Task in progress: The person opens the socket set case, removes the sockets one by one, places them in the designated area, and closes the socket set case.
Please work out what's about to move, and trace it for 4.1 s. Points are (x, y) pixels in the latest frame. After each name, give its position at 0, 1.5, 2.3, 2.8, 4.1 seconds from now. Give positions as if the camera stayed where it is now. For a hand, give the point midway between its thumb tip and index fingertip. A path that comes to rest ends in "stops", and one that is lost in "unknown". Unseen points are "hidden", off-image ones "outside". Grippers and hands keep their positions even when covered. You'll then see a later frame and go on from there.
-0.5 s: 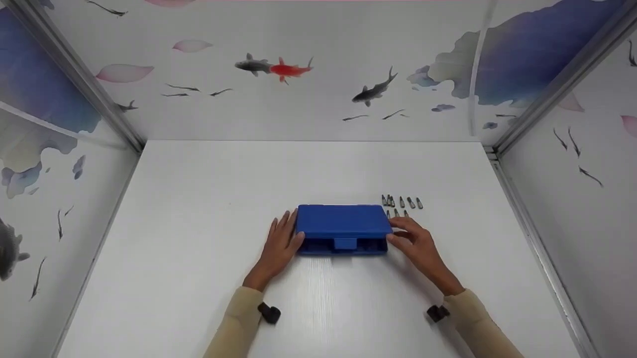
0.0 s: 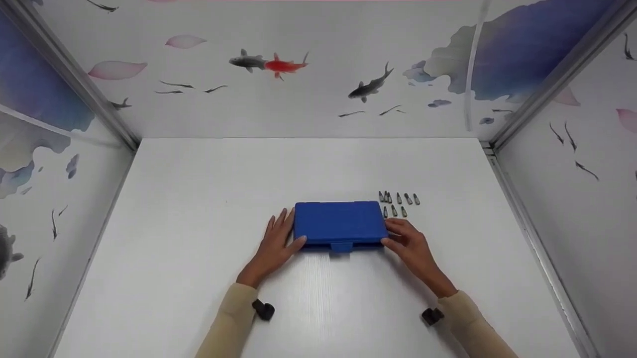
right hand: (387, 231) (376, 231) (349, 244) (345, 240) (343, 238)

